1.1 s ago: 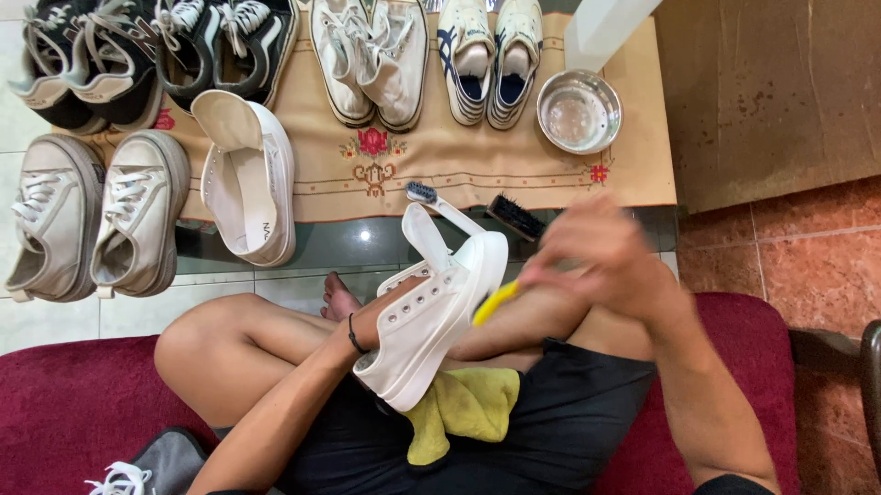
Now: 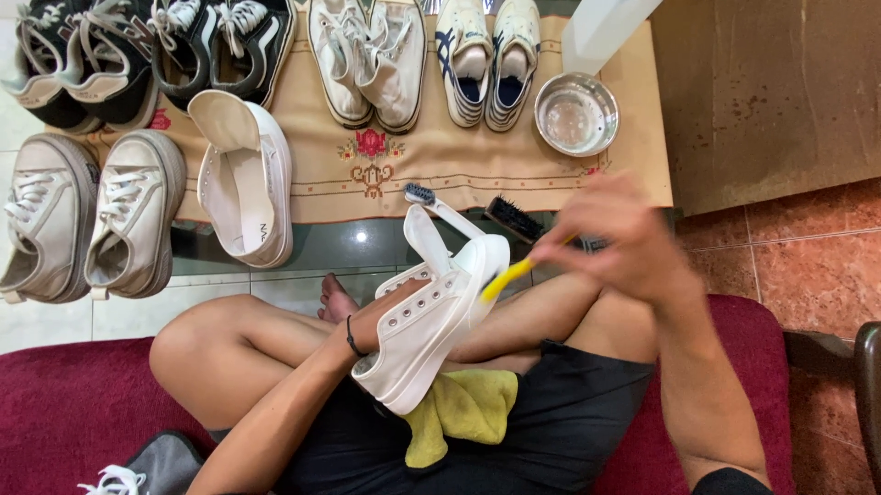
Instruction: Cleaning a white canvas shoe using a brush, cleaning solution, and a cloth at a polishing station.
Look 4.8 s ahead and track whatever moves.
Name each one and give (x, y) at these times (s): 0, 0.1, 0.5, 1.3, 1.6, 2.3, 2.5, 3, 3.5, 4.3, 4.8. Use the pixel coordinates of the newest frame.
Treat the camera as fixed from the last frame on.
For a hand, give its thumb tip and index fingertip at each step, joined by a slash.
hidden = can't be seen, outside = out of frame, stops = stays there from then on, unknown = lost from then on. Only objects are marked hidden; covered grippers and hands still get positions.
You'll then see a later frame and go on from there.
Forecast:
white laceless canvas shoe: (432, 322) (434, 322) (434, 324) (438, 320) (444, 322) (501, 337) (506, 340) (469, 302) (428, 273) (432, 278) (432, 281)
yellow-handled brush: (523, 267) (512, 286) (506, 310) (532, 274) (556, 296) (631, 362) (644, 345) (587, 263) (509, 237) (509, 251) (498, 233)
left hand: (439, 324)/(455, 295) (443, 325)/(456, 290) (442, 321)/(459, 295) (463, 329)/(462, 315) (458, 348)/(464, 329) (501, 366)/(511, 352) (514, 367)/(519, 358) (466, 319)/(497, 312) (452, 291)/(460, 274) (448, 287)/(462, 272) (462, 296)/(465, 276)
right hand: (517, 266)/(534, 264) (518, 271)/(534, 268) (508, 295)/(526, 291) (526, 279)/(541, 278) (563, 288)/(587, 279) (660, 338)/(685, 327) (667, 328)/(691, 313) (603, 259)/(608, 257) (519, 247)/(502, 232) (525, 269)/(511, 249) (514, 251)/(502, 233)

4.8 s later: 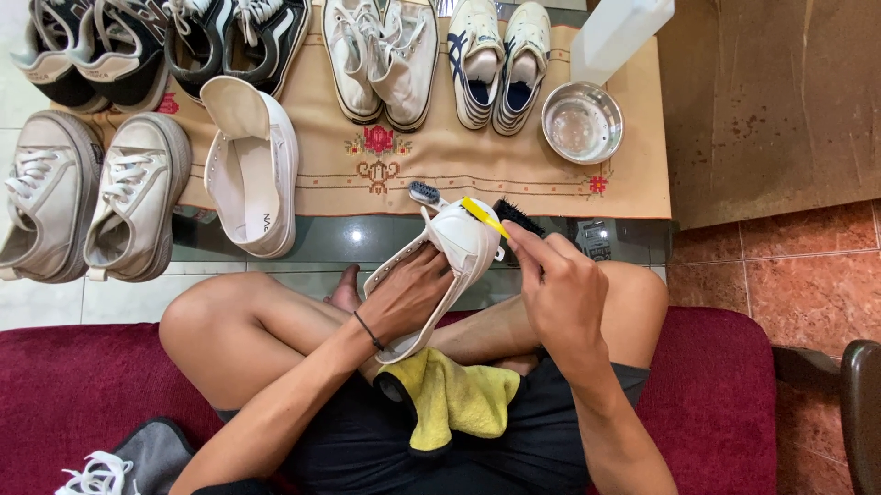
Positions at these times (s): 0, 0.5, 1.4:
yellow-handled brush: (501, 230) (504, 249) (509, 269)
right hand: (516, 248)/(505, 230) (521, 262)/(508, 245) (524, 280)/(513, 263)

